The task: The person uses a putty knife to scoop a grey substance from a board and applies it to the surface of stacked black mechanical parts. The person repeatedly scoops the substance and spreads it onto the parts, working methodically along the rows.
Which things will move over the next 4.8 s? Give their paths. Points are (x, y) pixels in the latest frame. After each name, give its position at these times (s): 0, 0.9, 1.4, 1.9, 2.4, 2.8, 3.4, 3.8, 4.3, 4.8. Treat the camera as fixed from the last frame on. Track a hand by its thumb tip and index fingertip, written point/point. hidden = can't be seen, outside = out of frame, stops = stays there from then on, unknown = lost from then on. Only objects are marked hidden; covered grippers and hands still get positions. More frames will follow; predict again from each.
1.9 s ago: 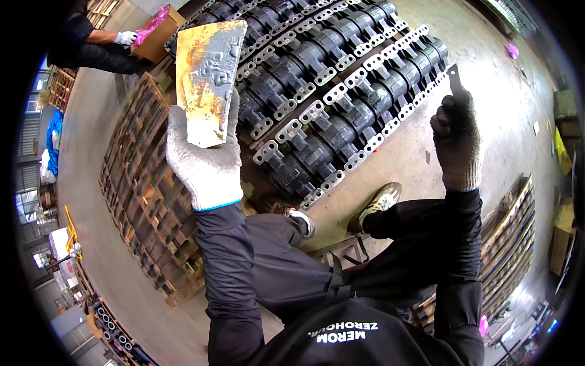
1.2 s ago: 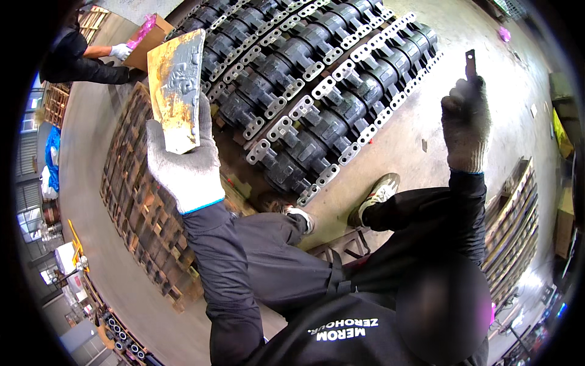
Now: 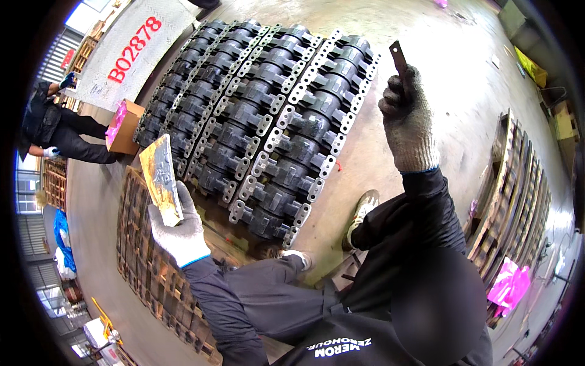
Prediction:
wooden board with grey putty: (162, 178) (172, 161) (203, 160) (224, 177) (242, 179) (250, 177) (247, 184) (249, 179) stops
small metal putty knife: (399, 58) (419, 78) (369, 118) (345, 123) (339, 119) (333, 115) (334, 118) (330, 114) (338, 118) (330, 113)
left hand: (149, 205)/(157, 186) (157, 188)/(167, 169) (180, 183)/(191, 167) (202, 193)/(210, 185) (249, 191)/(231, 190) (240, 185)/(238, 185) (228, 195)/(234, 192) (229, 189)/(237, 185) (226, 189)/(236, 184) (240, 188)/(240, 185)
right hand: (412, 70)/(398, 67) (426, 88)/(413, 76) (377, 127)/(372, 120) (351, 130)/(351, 125) (347, 128)/(345, 119) (341, 124)/(339, 116) (353, 127)/(338, 115) (349, 122)/(336, 113) (355, 125)/(343, 117) (348, 119)/(338, 111)

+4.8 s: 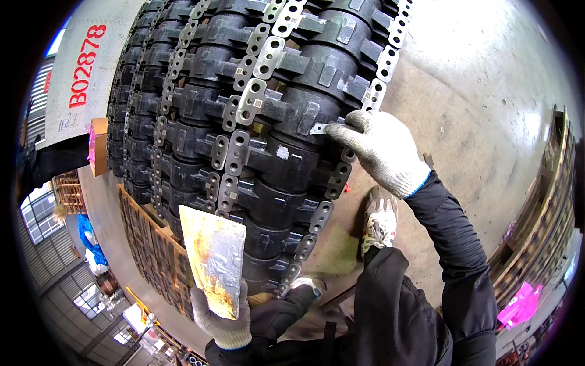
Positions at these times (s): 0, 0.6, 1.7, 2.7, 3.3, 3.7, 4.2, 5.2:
small metal putty knife: (321, 129) (334, 133) (328, 130) (334, 134) (328, 128) (320, 128) (323, 130) (334, 134)
left hand: (202, 287)/(204, 269) (195, 289)/(205, 270) (191, 291)/(203, 268) stops
right hand: (356, 139)/(334, 126) (365, 146)/(342, 134) (360, 142)/(341, 129) (369, 144)/(344, 131) (364, 138)/(338, 125) (355, 139)/(331, 125) (361, 141)/(335, 128) (368, 147)/(344, 133)

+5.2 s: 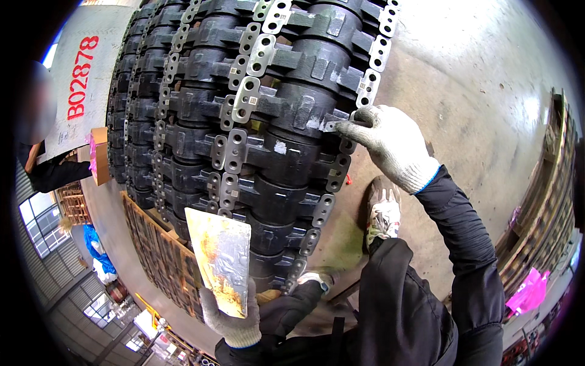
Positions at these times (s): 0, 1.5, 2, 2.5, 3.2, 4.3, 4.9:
wooden board with grey putty: (221, 259) (219, 259) (222, 257) (200, 271) (156, 308) (202, 278) outside
small metal putty knife: (333, 126) (328, 130) (337, 130) (397, 171) hidden (289, 277) (265, 345)
left hand: (198, 291)/(211, 268) (196, 291)/(208, 267) (195, 290)/(207, 265) (186, 302)/(192, 279) (159, 333)/(155, 314) (183, 303)/(200, 281) outside
right hand: (367, 137)/(342, 124) (359, 150)/(343, 133) (364, 152)/(347, 133) (410, 185)/(407, 172) (556, 282)/(563, 236) (289, 298)/(299, 276) (265, 355)/(267, 341)

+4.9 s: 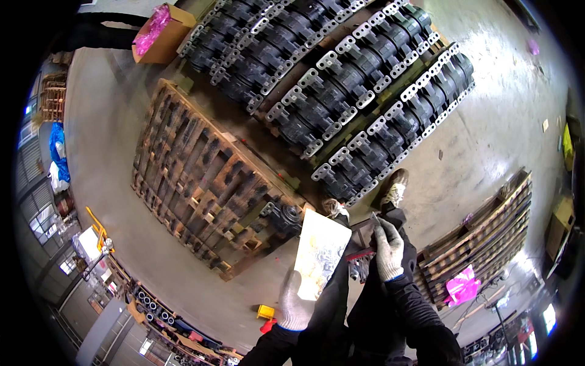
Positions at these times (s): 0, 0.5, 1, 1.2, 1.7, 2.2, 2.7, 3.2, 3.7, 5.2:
wooden board with grey putty: (320, 253) (300, 260) (314, 251) (303, 233) (200, 157) (176, 165) (179, 173) (181, 181) (134, 128) (203, 22)
small metal putty knife: (376, 221) (376, 222) (382, 210) (378, 197) (317, 168) (298, 141) (298, 153) (314, 163) (242, 123) (204, 24)
left hand: (295, 272)/(309, 254) (278, 286)/(290, 264) (288, 277)/(299, 255) (273, 256)/(289, 236) (161, 170)/(189, 166) (145, 177)/(170, 174) (147, 188)/(173, 182) (146, 194)/(175, 189) (108, 137)/(131, 139) (186, 30)/(199, 24)
right hand: (377, 228)/(375, 220) (381, 231)/(376, 224) (387, 216)/(382, 209) (382, 204)/(377, 198) (318, 173)/(317, 171) (299, 147)/(301, 143) (300, 159)/(302, 155) (315, 170)/(314, 166) (237, 131)/(244, 128) (207, 32)/(205, 24)

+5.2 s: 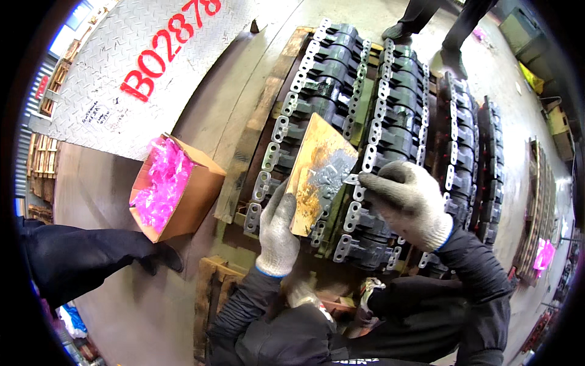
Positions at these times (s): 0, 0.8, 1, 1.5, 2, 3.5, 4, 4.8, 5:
wooden board with grey putty: (319, 172) (327, 183) (325, 183) (329, 180) (327, 187) (325, 220) stops
small metal putty knife: (354, 180) (349, 195) (347, 195) (350, 195) (359, 203) (403, 145) stops
left hand: (289, 192)/(302, 176) (301, 206)/(310, 188) (300, 207)/(308, 188) (307, 211)/(308, 188) (309, 215)/(308, 194) (293, 240)/(303, 226) stops
right hand: (373, 198)/(365, 182) (365, 208)/(361, 195) (364, 208)/(360, 195) (365, 207)/(361, 194) (374, 208)/(366, 205) (406, 157)/(407, 148) stops

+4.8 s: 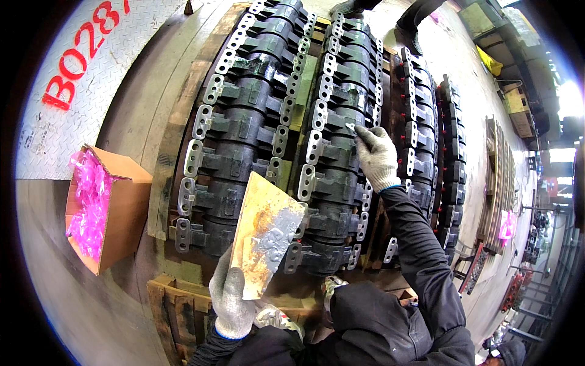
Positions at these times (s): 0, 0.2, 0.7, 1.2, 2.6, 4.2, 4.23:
right hand: (358, 141)/(357, 130) (358, 141)/(357, 131) (357, 140)/(357, 130) (359, 141)/(356, 128) (359, 135)/(356, 125) (363, 115)/(352, 115) (362, 115)/(351, 115)

